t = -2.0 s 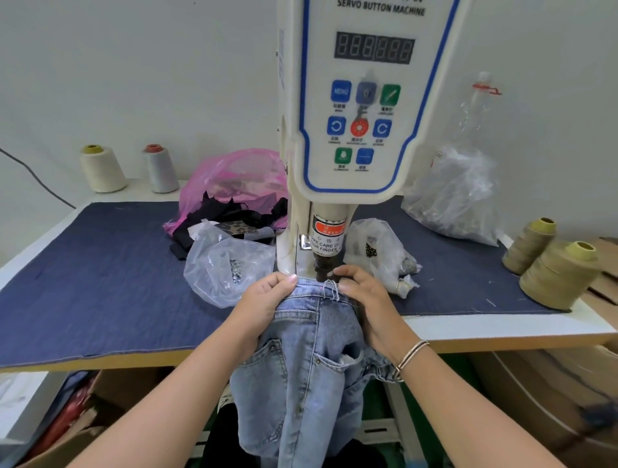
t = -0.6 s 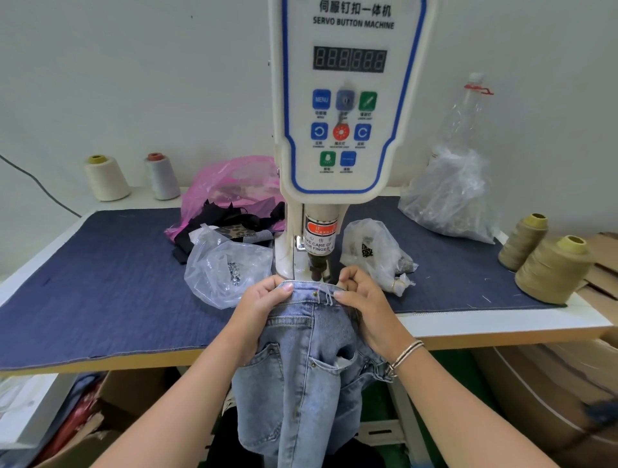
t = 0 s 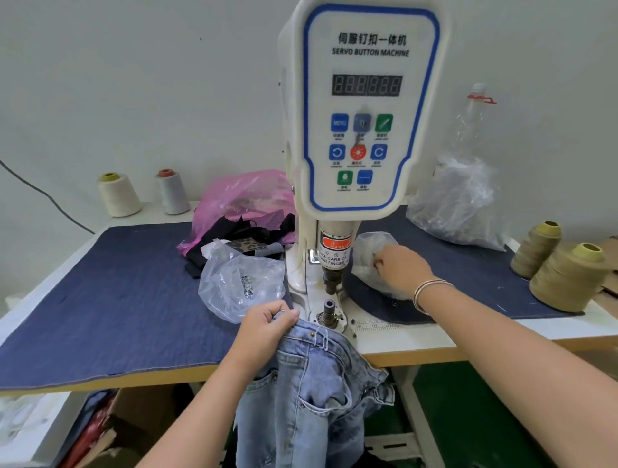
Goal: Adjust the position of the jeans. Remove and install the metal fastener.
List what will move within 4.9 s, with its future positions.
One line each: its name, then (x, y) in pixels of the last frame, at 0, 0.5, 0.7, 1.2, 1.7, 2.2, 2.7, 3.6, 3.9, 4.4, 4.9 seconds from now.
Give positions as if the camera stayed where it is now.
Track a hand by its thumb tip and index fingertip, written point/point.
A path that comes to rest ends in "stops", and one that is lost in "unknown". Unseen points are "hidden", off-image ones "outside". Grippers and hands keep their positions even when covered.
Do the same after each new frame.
light blue jeans with rivets: (307, 396) (306, 394) (304, 399) (307, 403) (304, 402) (300, 402) (297, 407) (292, 412) (299, 412) (307, 406) (304, 407)
left hand: (298, 309)/(283, 331) (298, 311)/(279, 328) (298, 310)/(278, 327) (297, 309)/(278, 325) (297, 309)/(280, 326) (300, 310)/(280, 326) (288, 311)/(288, 324) (287, 309)/(294, 313) (296, 319)/(298, 326) (297, 313)/(281, 331) (298, 309)/(278, 324)
right hand: (380, 266)/(382, 267) (369, 272)/(393, 271) (383, 256)/(380, 265) (332, 295)/(336, 298) (333, 298)/(327, 301) (331, 299)/(319, 294) (260, 286)/(251, 293) (251, 277)/(249, 282) (259, 292)/(259, 297) (329, 298)/(334, 303) (340, 305)/(328, 298)

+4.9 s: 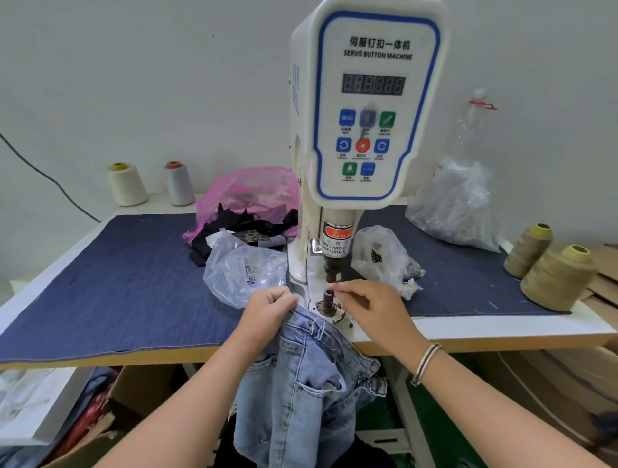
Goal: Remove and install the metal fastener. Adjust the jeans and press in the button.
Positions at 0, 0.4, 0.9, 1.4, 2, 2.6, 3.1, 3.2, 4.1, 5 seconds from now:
light blue jeans with rivets: (301, 388) (266, 338) (268, 362) (274, 358) (304, 385) (308, 371) (301, 374) (305, 371) (307, 372) (345, 361)
left hand: (298, 297)/(279, 310) (211, 174)/(171, 198) (322, 303)/(314, 235) (288, 255)/(283, 244) (330, 332)/(310, 336) (309, 286)/(297, 303) (304, 277)/(305, 299) (304, 281)/(305, 297) (307, 286)/(308, 299) (284, 305)/(281, 325)
right hand: (339, 295)/(327, 287) (336, 356)/(324, 312) (283, 272)/(291, 293) (352, 325)/(338, 324) (348, 322)/(333, 323) (337, 279)/(326, 284) (340, 276)/(335, 290) (346, 276)/(338, 288) (346, 278)/(344, 292) (465, 227)/(504, 226)

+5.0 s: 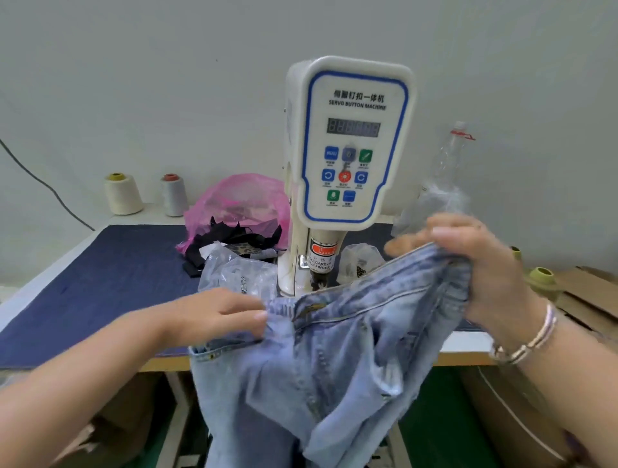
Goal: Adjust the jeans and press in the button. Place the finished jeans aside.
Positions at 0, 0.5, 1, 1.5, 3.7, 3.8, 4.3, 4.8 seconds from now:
light blue jeans with rivets: (323, 367) (379, 358) (350, 333) (301, 348) hidden hidden hidden (103, 280)
left hand: (271, 315)/(268, 335) (248, 297)/(261, 341) (263, 228)/(280, 222) (245, 183)/(269, 174) unknown
right hand: (423, 252)/(459, 251) (570, 179)/(596, 187) (510, 109)/(499, 148) (278, 166)/(266, 100) unknown

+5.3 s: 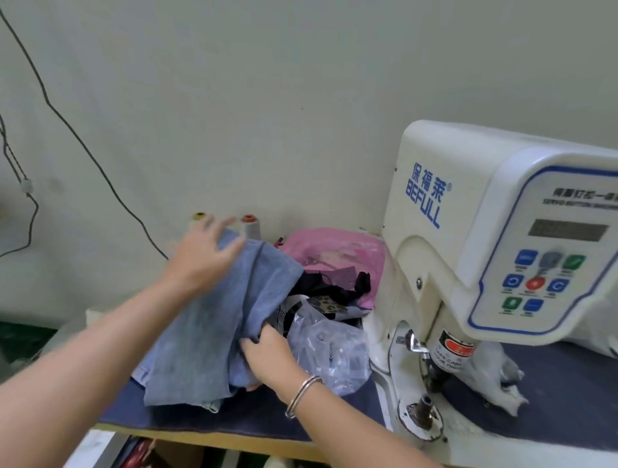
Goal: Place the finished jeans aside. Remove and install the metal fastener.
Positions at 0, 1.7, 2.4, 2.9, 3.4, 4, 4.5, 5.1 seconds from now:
light blue jeans with rivets: (217, 318) (270, 373) stops

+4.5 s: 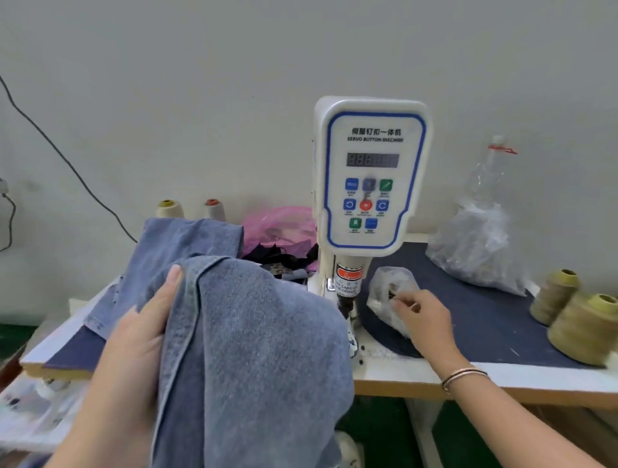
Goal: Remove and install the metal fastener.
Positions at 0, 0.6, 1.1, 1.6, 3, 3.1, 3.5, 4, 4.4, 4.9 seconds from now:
blue jeans with frayed edge: hidden (281, 395) (278, 390) (270, 387) (273, 386) (273, 388) (272, 393) stops

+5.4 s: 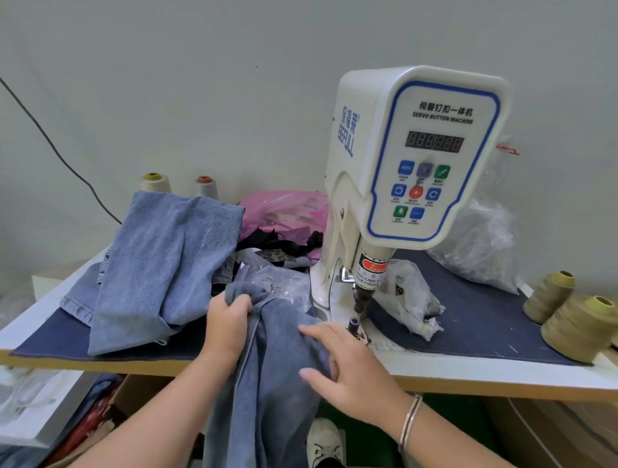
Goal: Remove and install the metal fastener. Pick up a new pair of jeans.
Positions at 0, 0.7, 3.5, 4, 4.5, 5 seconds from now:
blue jeans with frayed edge: (266, 376) (252, 258) (125, 307) (166, 382) (298, 383) (356, 403)
left hand: (250, 299)/(261, 299) (260, 366)/(209, 255) outside/(125, 27) (221, 226)/(299, 219) (202, 371)/(217, 341) (358, 402)/(338, 262)
right hand: (297, 370)/(295, 327) (294, 101)/(302, 103) (282, 218)/(302, 175) (230, 290)/(241, 159) (364, 300)/(336, 249) (365, 287)/(342, 264)

